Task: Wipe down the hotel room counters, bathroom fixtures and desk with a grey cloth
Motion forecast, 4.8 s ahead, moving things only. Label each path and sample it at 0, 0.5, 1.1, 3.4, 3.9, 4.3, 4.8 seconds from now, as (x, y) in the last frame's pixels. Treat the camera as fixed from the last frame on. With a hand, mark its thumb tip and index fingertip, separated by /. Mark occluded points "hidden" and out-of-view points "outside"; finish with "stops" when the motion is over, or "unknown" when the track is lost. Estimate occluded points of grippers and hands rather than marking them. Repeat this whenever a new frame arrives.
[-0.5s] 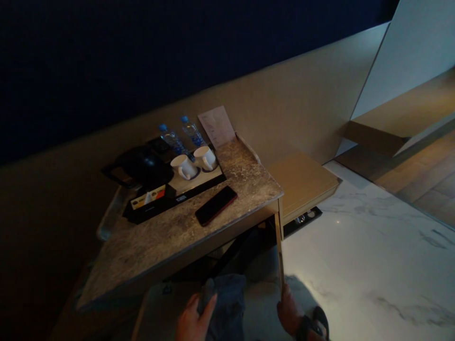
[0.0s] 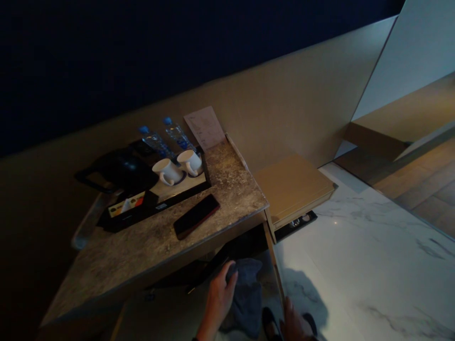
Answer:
grey cloth: (245, 296) (252, 258) (255, 268) (266, 244) (267, 246) (271, 240) (272, 242)
left hand: (235, 272)/(236, 263) (242, 246)/(243, 241) (249, 274)/(249, 267) (258, 221)/(258, 222) (257, 232)/(255, 228) (268, 229)/(265, 220) (268, 230)/(265, 220)

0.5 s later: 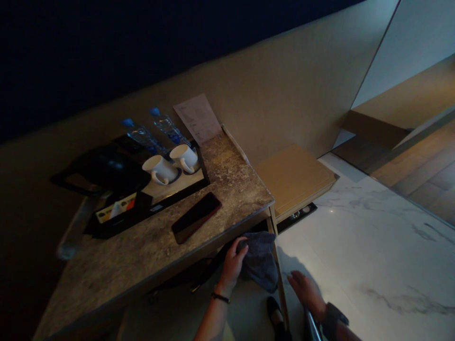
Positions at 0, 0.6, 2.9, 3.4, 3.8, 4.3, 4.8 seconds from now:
grey cloth: (259, 260) (263, 269) (271, 241) (273, 244) (276, 237) (277, 239) (277, 246)
left hand: (248, 248)/(248, 241) (257, 277)/(256, 268) (261, 218)/(261, 218) (261, 230)/(259, 225) (273, 226)/(268, 217) (272, 227)/(269, 217) (271, 232)/(268, 220)
right hand: (285, 277)/(286, 279) (275, 249)/(274, 254) (273, 217)/(273, 223) (275, 221)/(275, 228) (276, 221)/(275, 227) (275, 222)/(275, 230) (275, 229)/(274, 235)

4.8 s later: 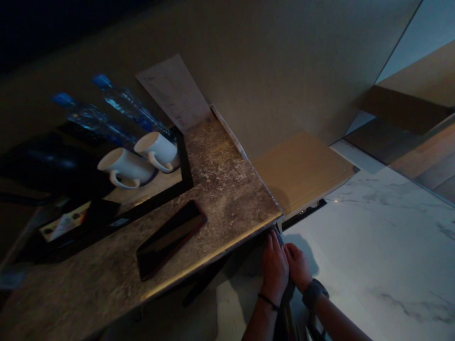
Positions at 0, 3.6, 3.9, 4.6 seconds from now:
grey cloth: (286, 270) outside outside outside
left hand: (278, 248)/(272, 231) outside outside outside/(10, 297)
right hand: (283, 246)/(280, 252) outside/(192, 337) unknown

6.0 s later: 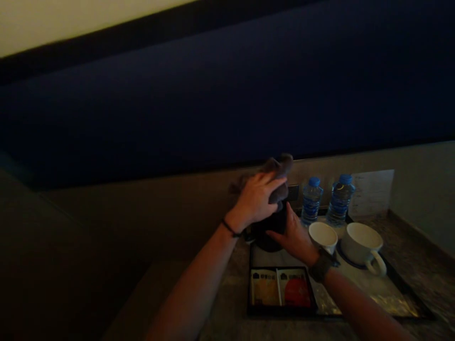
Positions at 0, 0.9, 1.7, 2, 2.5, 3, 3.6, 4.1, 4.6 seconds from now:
grey cloth: (269, 178) (228, 251) (238, 318) (237, 314) (237, 310) (253, 290) (303, 283) (273, 275) (241, 266)
black tea bag box: (280, 289) (281, 291) hidden hidden outside outside stops
clear plastic-wrapped packet: (366, 305) (366, 305) (366, 305) (366, 305) (366, 305) (360, 303) outside (390, 285) (371, 293)
left hand: (273, 205)/(282, 187) (244, 266)/(250, 251) (246, 270)/(254, 262) unknown
right hand: (271, 233)/(286, 207) (292, 311)/(281, 260) unknown

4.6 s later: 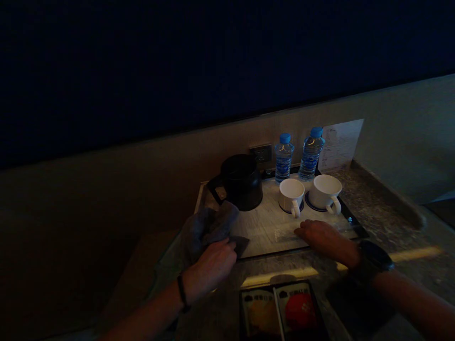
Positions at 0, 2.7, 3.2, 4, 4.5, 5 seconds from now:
grey cloth: (210, 230) (181, 172) (203, 207) (197, 225) (198, 217) (208, 193)
clear plastic-wrapped packet: (323, 230) (290, 245) hidden hidden hidden hidden
left hand: (229, 260)/(236, 265) (193, 136)/(201, 124) (217, 176)/(226, 177) (218, 211)/(223, 206) (216, 222)/(225, 212) (212, 181)/(214, 170)
right hand: (307, 234)/(300, 239) (233, 191)/(243, 160) (231, 192)/(242, 167) (229, 193)/(244, 169) (230, 195)/(243, 170) (233, 196)/(243, 170)

